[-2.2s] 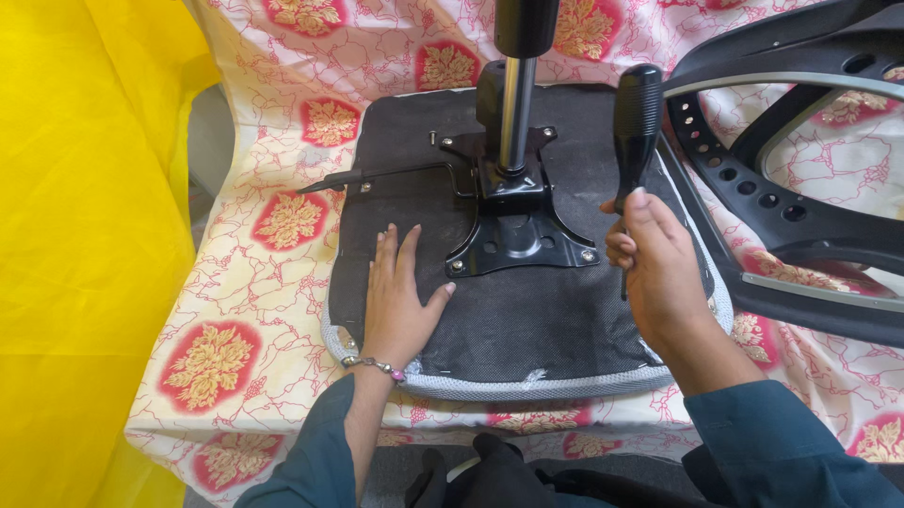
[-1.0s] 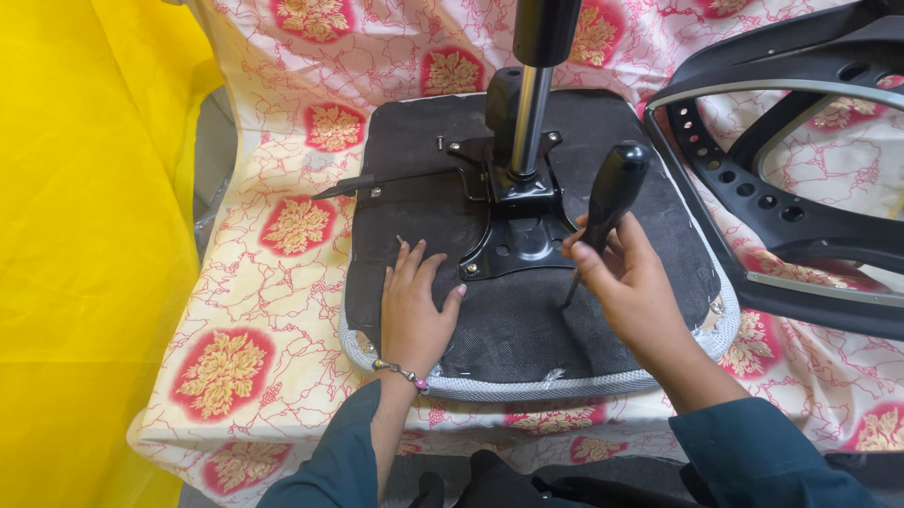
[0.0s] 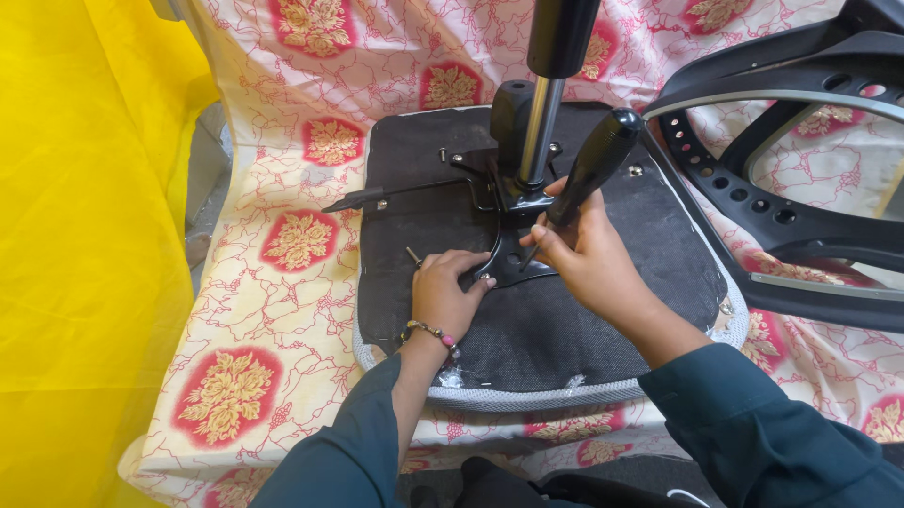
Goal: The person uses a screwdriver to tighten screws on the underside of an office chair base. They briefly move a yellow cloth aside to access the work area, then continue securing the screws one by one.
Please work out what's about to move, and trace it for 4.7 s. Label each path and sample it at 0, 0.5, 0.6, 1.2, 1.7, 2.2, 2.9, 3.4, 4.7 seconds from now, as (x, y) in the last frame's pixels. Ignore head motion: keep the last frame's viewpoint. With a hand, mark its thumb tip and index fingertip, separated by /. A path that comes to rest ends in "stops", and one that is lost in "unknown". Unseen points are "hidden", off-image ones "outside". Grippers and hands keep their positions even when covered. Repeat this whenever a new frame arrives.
black-handled screwdriver: (573, 190) (560, 183) (554, 177) (518, 175) (417, 158) (378, 168) (340, 142) (282, 115) (293, 184)
yellow cloth: (88, 240) (88, 240) (88, 240) (88, 240) (50, 205) (106, 176) (131, 118) (125, 185) (57, 180)
left hand: (490, 282)/(486, 258) (490, 279)/(486, 259) (491, 280)/(486, 259) (235, 220)/(220, 219) (135, 209)/(177, 235) (147, 249)/(172, 262) (89, 209)/(79, 215) (211, 206)/(230, 214) (244, 99)/(237, 106)
right hand: (537, 231)/(547, 190) (530, 221)/(537, 183) (525, 219)/(530, 181) (496, 209)/(499, 173) (402, 202)/(413, 179) (373, 204)/(386, 182) (349, 188)/(361, 165) (302, 155)/(313, 145) (308, 198)/(324, 190)

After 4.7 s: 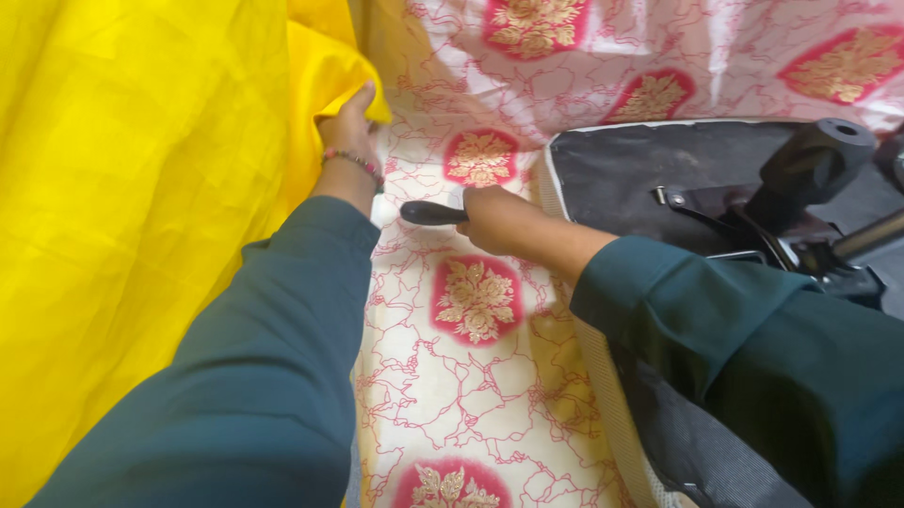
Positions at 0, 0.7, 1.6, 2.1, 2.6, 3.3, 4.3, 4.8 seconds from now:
black-handled screwdriver: (455, 216) (462, 239) stops
yellow cloth: (148, 190) (144, 252) (157, 199) (196, 194) (181, 185) (187, 156) (189, 222) (189, 222)
left hand: (366, 89)/(345, 94) (404, 112)/(448, 141) (346, 188)/(348, 186) (387, 162)/(377, 166) (402, 136)/(427, 146) (402, 150)/(386, 155) (415, 60)/(357, 49) (403, 153)/(372, 149)
right hand: (459, 230)/(473, 218) (405, 63)/(407, 72) (404, 220)/(390, 207) (433, 204)/(424, 194) (442, 189)/(425, 182) (452, 204)/(434, 193) (478, 123)/(468, 118) (494, 118)/(483, 113)

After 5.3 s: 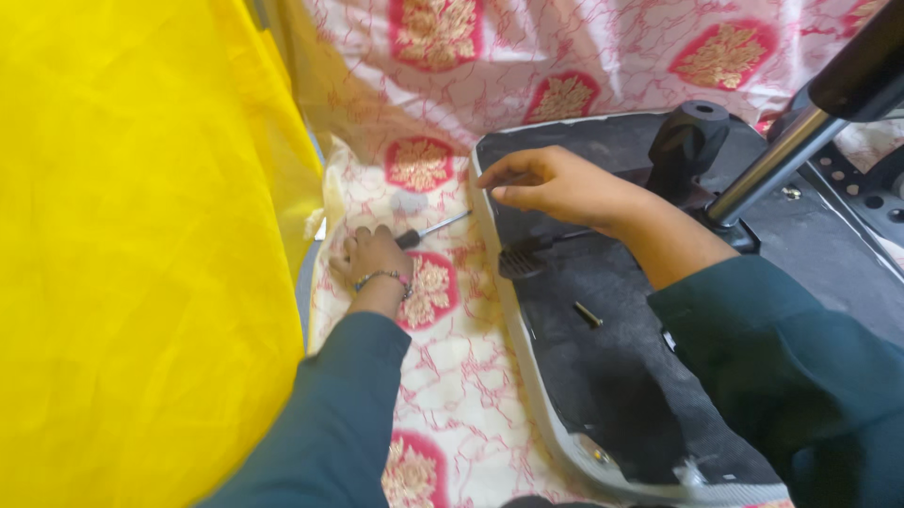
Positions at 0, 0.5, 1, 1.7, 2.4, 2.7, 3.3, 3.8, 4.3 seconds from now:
black-handled screwdriver: (408, 238) (421, 228) (581, 247) (869, 246) (788, 236) (769, 241) (757, 263) (770, 269) (768, 241)
left hand: (389, 242)/(383, 230) (417, 245)/(403, 235) (582, 276)/(551, 251) (661, 341)/(652, 314) (670, 333)/(662, 314) (674, 328)/(661, 312) (668, 328)/(652, 314) (673, 332)/(662, 318) (675, 331)/(665, 316)
right hand: (497, 197)/(481, 189) (537, 224)/(527, 174) (586, 264)/(574, 224) (810, 258)/(776, 269) (736, 281)/(737, 263) (720, 289)/(719, 274) (727, 301)/(712, 269) (743, 306)/(732, 281) (754, 286)/(754, 195)

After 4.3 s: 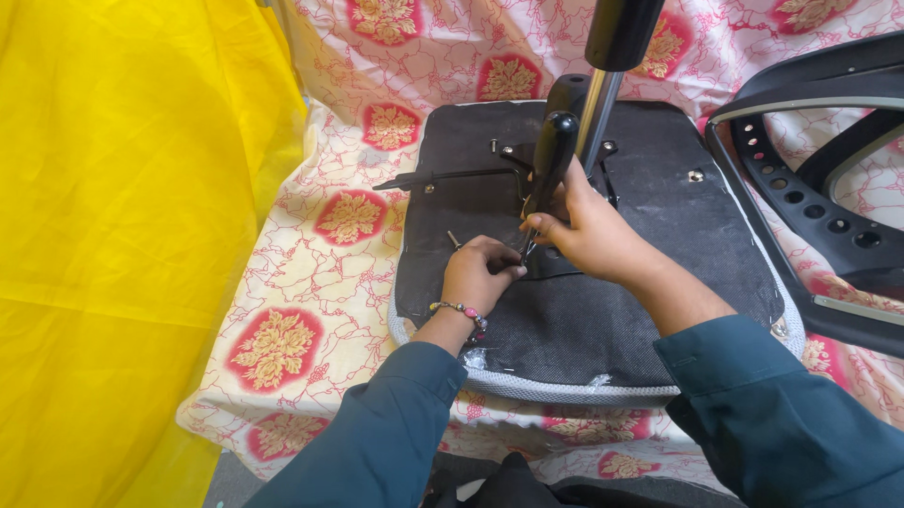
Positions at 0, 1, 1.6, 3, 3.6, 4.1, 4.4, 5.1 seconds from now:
black-handled screwdriver: (545, 181) (527, 194) (514, 196) (511, 186) (522, 190) (551, 200) (538, 202) (523, 190)
left hand: (521, 271)/(517, 258) (528, 258)/(529, 239) (531, 255)/(533, 252) (531, 253)/(531, 250) (526, 258)/(528, 240) (469, 244)/(470, 225) (518, 281)/(519, 258) (520, 278)/(510, 268)
right hand: (535, 217)/(550, 147) (502, 216)/(520, 182) outside (567, 79)/(566, 72) (510, 218)/(517, 216) (515, 225)/(537, 223) (499, 218)/(523, 217) (514, 225)/(511, 213)

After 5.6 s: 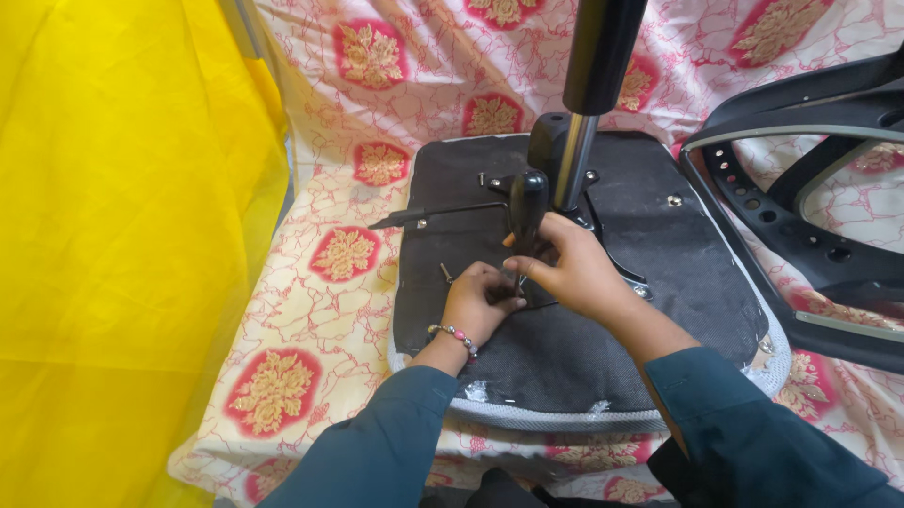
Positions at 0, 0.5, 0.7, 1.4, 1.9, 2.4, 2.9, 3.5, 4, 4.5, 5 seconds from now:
black-handled screwdriver: (525, 229) (553, 216) (545, 220) (522, 230) (525, 229) (535, 227) (530, 230) (546, 223) (545, 224) (548, 231) (533, 233)
right hand: (512, 268)/(516, 243) (526, 237)/(529, 234) (523, 254)/(524, 231) (512, 258)/(518, 208) (507, 249)/(518, 221) (511, 247)/(525, 223) (507, 249)/(518, 225) (527, 242)/(532, 221) (526, 243)/(540, 203) (521, 248)/(543, 219) (507, 250)/(515, 243)

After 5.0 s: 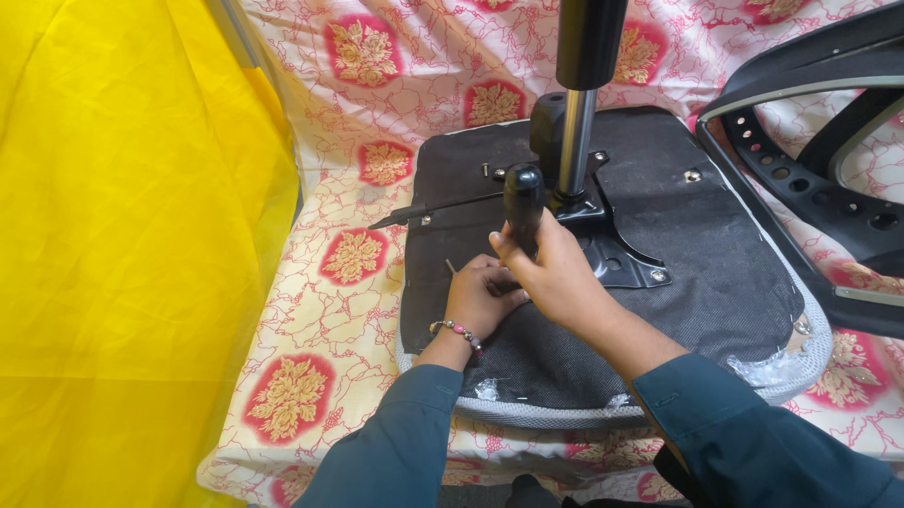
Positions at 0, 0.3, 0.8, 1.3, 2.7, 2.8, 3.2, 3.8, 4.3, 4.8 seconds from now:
black-handled screwdriver: (524, 223) (528, 213) (532, 200) (524, 199) (520, 223) (527, 215) (507, 209) (510, 200) (492, 222) (509, 217)
right hand: (497, 242)/(506, 234) (510, 239)/(513, 223) (520, 222)/(512, 222) (538, 210)/(512, 223) (527, 210)/(502, 240) (550, 209)/(505, 230) (528, 210)/(498, 229) (522, 201)/(505, 220) (517, 206)/(479, 236) (523, 212)/(500, 231)

